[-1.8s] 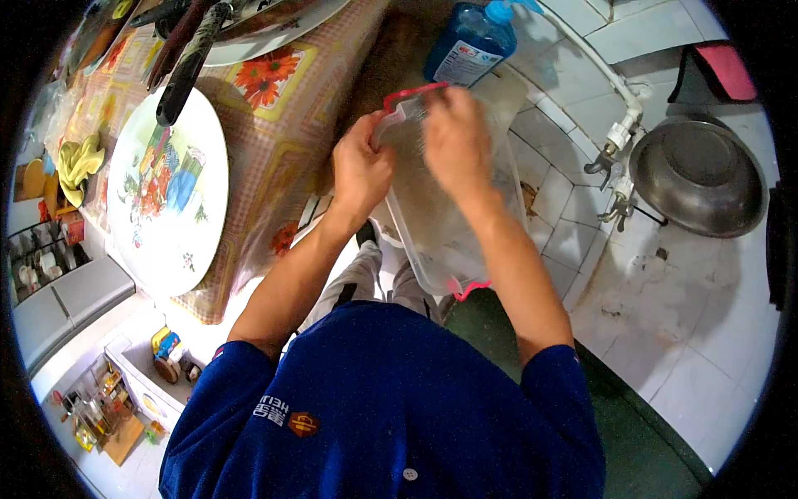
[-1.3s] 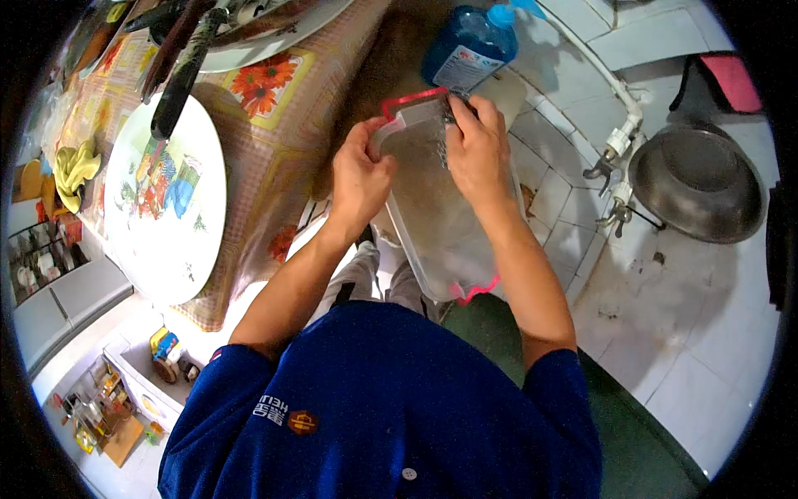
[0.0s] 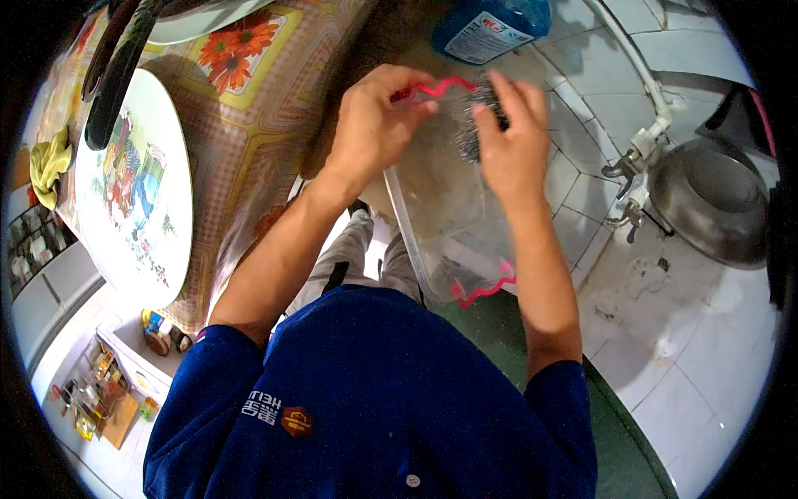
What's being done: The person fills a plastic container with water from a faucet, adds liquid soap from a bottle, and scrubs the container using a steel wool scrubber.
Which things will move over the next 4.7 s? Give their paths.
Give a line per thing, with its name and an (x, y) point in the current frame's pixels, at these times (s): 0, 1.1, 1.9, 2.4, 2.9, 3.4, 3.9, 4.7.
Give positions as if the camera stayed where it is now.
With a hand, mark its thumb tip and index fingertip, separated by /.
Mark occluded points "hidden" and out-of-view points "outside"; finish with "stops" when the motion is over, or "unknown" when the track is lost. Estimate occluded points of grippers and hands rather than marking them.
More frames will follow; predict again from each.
steel wool scrubber: (480, 120) (446, 98) (454, 119) (460, 112) (414, 134) (491, 113) (487, 99) (439, 95)
left hand: (431, 109)/(427, 82) (410, 112)/(384, 51) (415, 77)/(415, 88) (352, 70)/(407, 75) (356, 65)/(414, 78) (433, 106)/(427, 97) (418, 120)/(416, 120) (382, 151)/(374, 163)
right hand: (473, 110)/(487, 77) (435, 119)/(432, 87) (453, 125)/(462, 92) (460, 112)/(461, 80) (416, 156)/(408, 119) (487, 111)/(505, 85) (474, 112)/(476, 84) (444, 116)/(443, 82)

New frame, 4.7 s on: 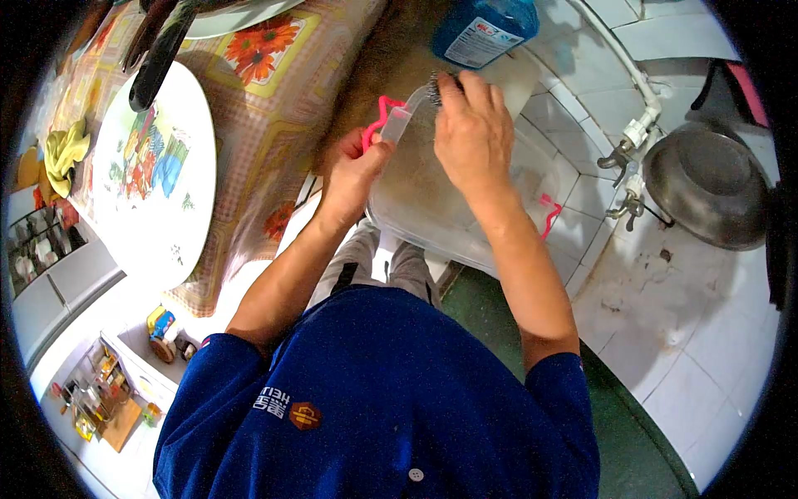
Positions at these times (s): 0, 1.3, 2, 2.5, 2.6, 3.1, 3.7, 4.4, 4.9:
clear plastic container with pink handles: (456, 182) (462, 172) (472, 172) (478, 170) stops
steel wool scrubber: (439, 90) (421, 164) (461, 101) (438, 110) (408, 107) (455, 114) (505, 114) (456, 109) (445, 155)
left hand: (389, 142)/(382, 153) (379, 152)/(375, 168) (399, 167)/(391, 162) (405, 176)/(395, 163) (405, 177)/(398, 165) (405, 178)/(396, 168) (404, 179)/(399, 163) (408, 179)/(399, 157) (408, 181)/(393, 149)
right hand: (444, 109)/(443, 78) (440, 167)/(434, 151) (458, 114)/(464, 90) (433, 126)/(437, 92) (406, 129)/(403, 97) (453, 129)/(456, 94) (494, 125)/(502, 97) (443, 134)/(426, 102) (453, 171)/(445, 159)

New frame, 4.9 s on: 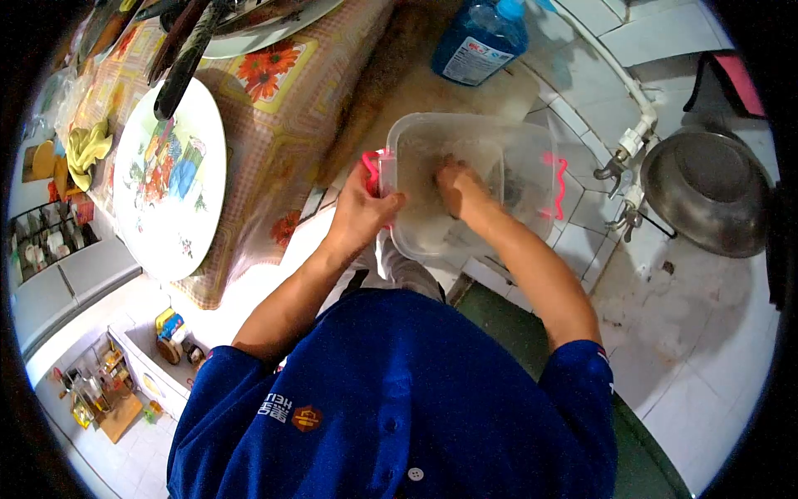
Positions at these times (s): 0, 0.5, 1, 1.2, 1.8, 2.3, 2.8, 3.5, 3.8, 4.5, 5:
steel wool scrubber: (445, 170) (394, 133) (470, 124) (403, 129) (500, 126) (495, 121) (450, 132) (477, 122) (415, 147) (451, 125) (485, 123)
left hand: (402, 192)/(389, 162) (402, 185)/(388, 149) (406, 186)/(388, 153) (404, 187)/(384, 155) (390, 191)/(372, 165) (390, 193)/(376, 167) (394, 196)/(377, 169) (395, 196)/(374, 169) (394, 197)/(372, 171) (402, 203)/(381, 177) (395, 183)/(391, 170)
right hand: (452, 185)/(445, 174) (402, 157)/(396, 134) (464, 129)/(467, 106) (417, 148)/(414, 118) (500, 126)/(510, 100) (479, 132)/(485, 104) (449, 144)/(440, 114) (464, 144)/(456, 112) (424, 170)/(404, 146) (450, 151)/(442, 117) (477, 144)/(473, 107)

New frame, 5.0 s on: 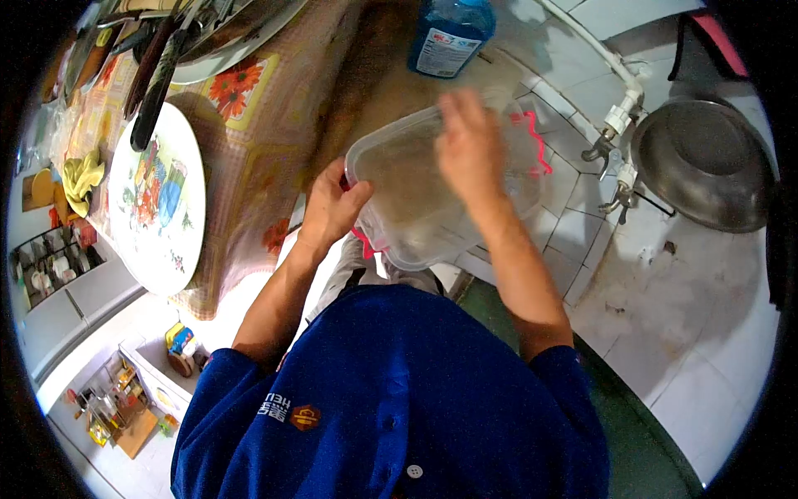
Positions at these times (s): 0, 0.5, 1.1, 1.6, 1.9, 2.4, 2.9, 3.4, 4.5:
steel wool scrubber: (456, 115) (390, 135) (443, 136) (426, 170) (447, 125) (447, 116) (445, 116) (407, 131) (421, 202)
left hand: (370, 184)/(367, 171) (364, 184)/(351, 170) (353, 189)/(344, 157) (354, 190)/(356, 172) (359, 190)/(364, 178) (356, 195)/(363, 172) (355, 197)/(360, 176) (361, 197)/(365, 171) (382, 192)/(379, 165)
right hand: (450, 137)/(442, 100) (404, 158)/(393, 122) (450, 159)/(442, 129) (422, 167)/(425, 143) (439, 122)/(450, 97) (443, 124)/(448, 92) (441, 128)/(440, 100) (406, 152)/(404, 119) (423, 201)/(416, 188)

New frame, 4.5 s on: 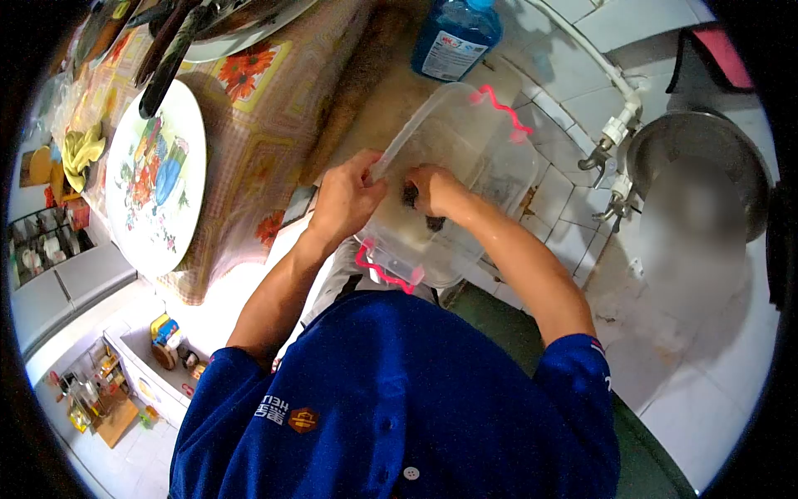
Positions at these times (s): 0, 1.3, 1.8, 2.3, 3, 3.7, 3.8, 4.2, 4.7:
steel wool scrubber: (418, 201) (432, 103) (412, 127) (391, 170) (409, 120) (409, 193) (425, 152) (412, 108) (407, 107)
left hand: (382, 186)/(380, 160) (378, 203)/(376, 174) (377, 205)/(378, 174) (377, 205)/(377, 174) (392, 214)/(381, 191) (394, 199)/(382, 193) (393, 202)/(381, 195) stops
right hand: (420, 201)/(414, 187) (433, 109)/(432, 85) (415, 142)/(407, 119) (399, 185)/(388, 163) (420, 128)/(408, 102) (409, 200)/(402, 178) (417, 149)/(427, 127) (411, 99)/(415, 79) (404, 116)/(402, 99)

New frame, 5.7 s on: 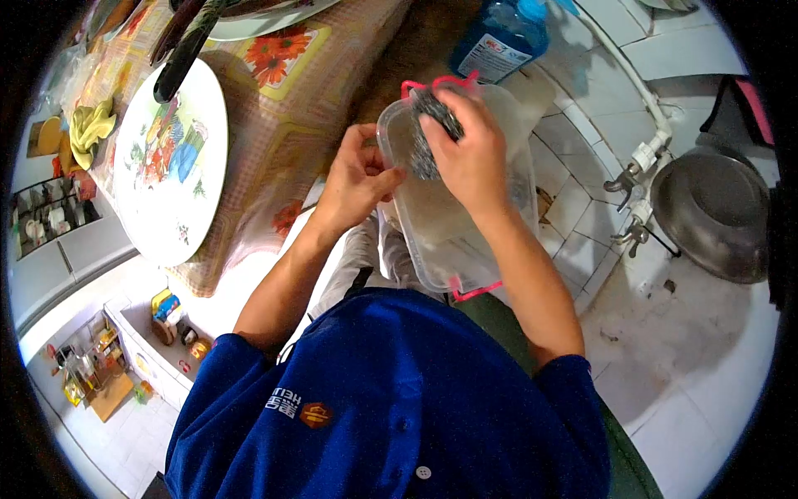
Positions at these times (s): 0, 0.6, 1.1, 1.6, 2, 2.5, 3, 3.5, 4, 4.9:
steel wool scrubber: (431, 127) (445, 135) (473, 132) (473, 133) (464, 131) (417, 128) (454, 125) (469, 120) (441, 128) (489, 127)
left hand: (404, 170)/(386, 137) (403, 184)/(382, 152) (426, 96)/(414, 81) (410, 90)/(411, 103) (416, 110)/(406, 91) (407, 143)/(403, 98) (405, 150)/(405, 99) (404, 150)/(401, 103) (405, 149)/(404, 103) (428, 128)/(434, 112)
right hand: (426, 122)/(430, 97) (443, 119)/(445, 99) (475, 113)/(484, 95) (476, 115)/(487, 97) (463, 110)/(473, 92) (422, 129)/(421, 109) (458, 113)/(459, 100) (471, 103)/(478, 89) (440, 127)/(440, 107) (495, 106)/(504, 92)

